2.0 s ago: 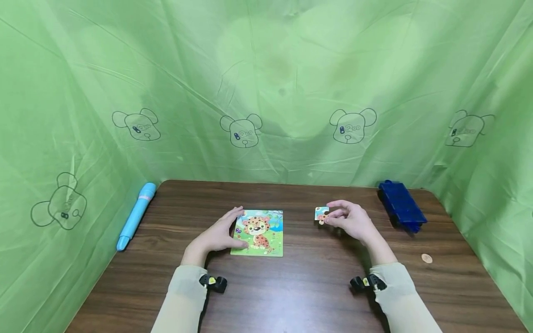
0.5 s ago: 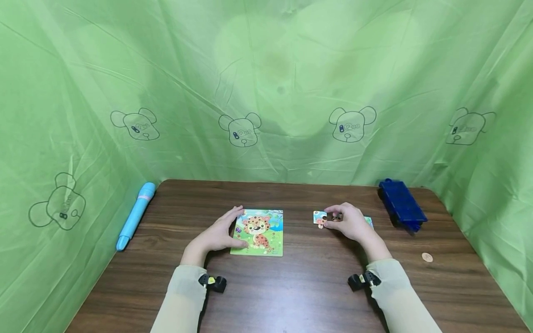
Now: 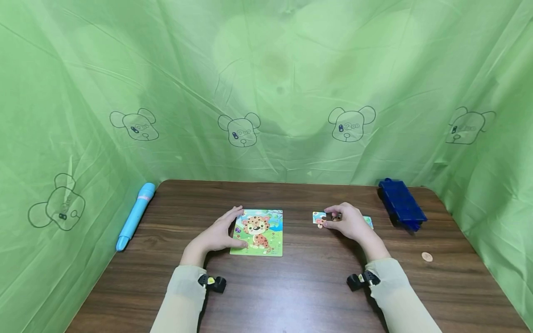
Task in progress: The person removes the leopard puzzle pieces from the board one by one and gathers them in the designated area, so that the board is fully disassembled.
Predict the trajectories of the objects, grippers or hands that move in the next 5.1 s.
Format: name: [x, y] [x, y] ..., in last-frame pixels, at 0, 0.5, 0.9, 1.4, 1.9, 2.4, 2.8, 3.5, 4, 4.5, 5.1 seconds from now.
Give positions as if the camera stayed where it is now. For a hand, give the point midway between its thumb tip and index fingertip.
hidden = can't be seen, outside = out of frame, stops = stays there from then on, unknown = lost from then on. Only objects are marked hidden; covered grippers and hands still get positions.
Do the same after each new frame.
right hand: [324, 219] [324, 219] [324, 217] [313, 216] [291, 222] [271, 228] [268, 231] [272, 231] stops

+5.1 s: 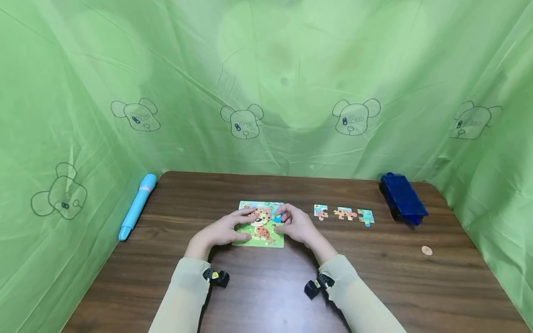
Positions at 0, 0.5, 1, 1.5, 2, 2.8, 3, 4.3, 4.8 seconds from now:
blue and green edge puzzle piece: [277, 220] [276, 220] [275, 219] [275, 219] [278, 216] [282, 214] [287, 210] [364, 223] [369, 235]
right hand: [274, 225] [275, 223] [275, 222] [275, 222] [278, 220] [286, 211] [292, 207] [369, 222] [376, 232]

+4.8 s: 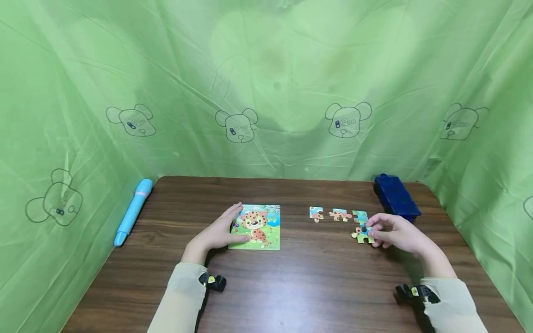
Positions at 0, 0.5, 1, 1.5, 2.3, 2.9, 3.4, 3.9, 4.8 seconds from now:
right hand: [370, 232] [370, 233] [369, 236] [370, 238] [367, 231] [328, 220] [277, 213] [258, 218] [256, 223]

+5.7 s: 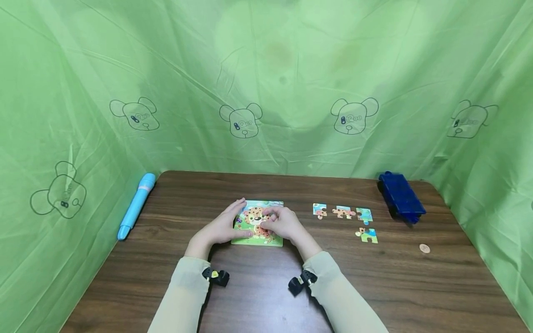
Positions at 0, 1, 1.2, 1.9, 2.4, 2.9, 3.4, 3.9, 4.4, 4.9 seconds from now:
leopard face puzzle piece: [258, 221] [258, 220] [258, 219] [260, 216] [275, 211] [304, 212] [330, 217] [344, 224] [345, 230] [345, 229]
right hand: [259, 221] [260, 220] [261, 220] [263, 215] [279, 208] [308, 208] [335, 213] [350, 221] [349, 228] [350, 228]

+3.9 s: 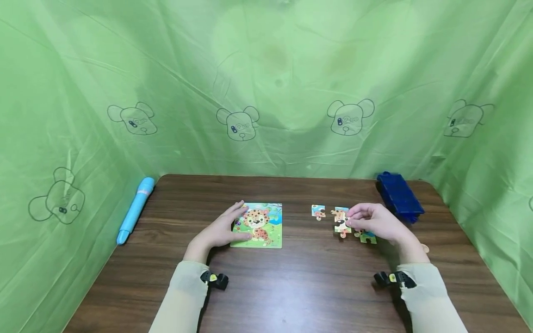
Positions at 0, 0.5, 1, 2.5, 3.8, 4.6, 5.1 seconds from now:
right hand: [348, 222] [348, 229] [349, 229] [349, 228] [289, 212] [248, 219] [246, 221]

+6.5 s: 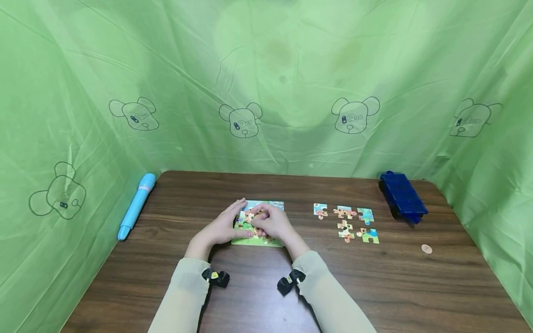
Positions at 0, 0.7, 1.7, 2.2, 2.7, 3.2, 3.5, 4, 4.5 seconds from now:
green puzzle piece with purple spot: [245, 220] [245, 220] [249, 218] [251, 218] [271, 213] [299, 215] [313, 221] [321, 222] [322, 225]
right hand: [249, 220] [250, 219] [252, 218] [254, 215] [274, 211] [306, 213] [318, 216] [326, 220] [328, 223]

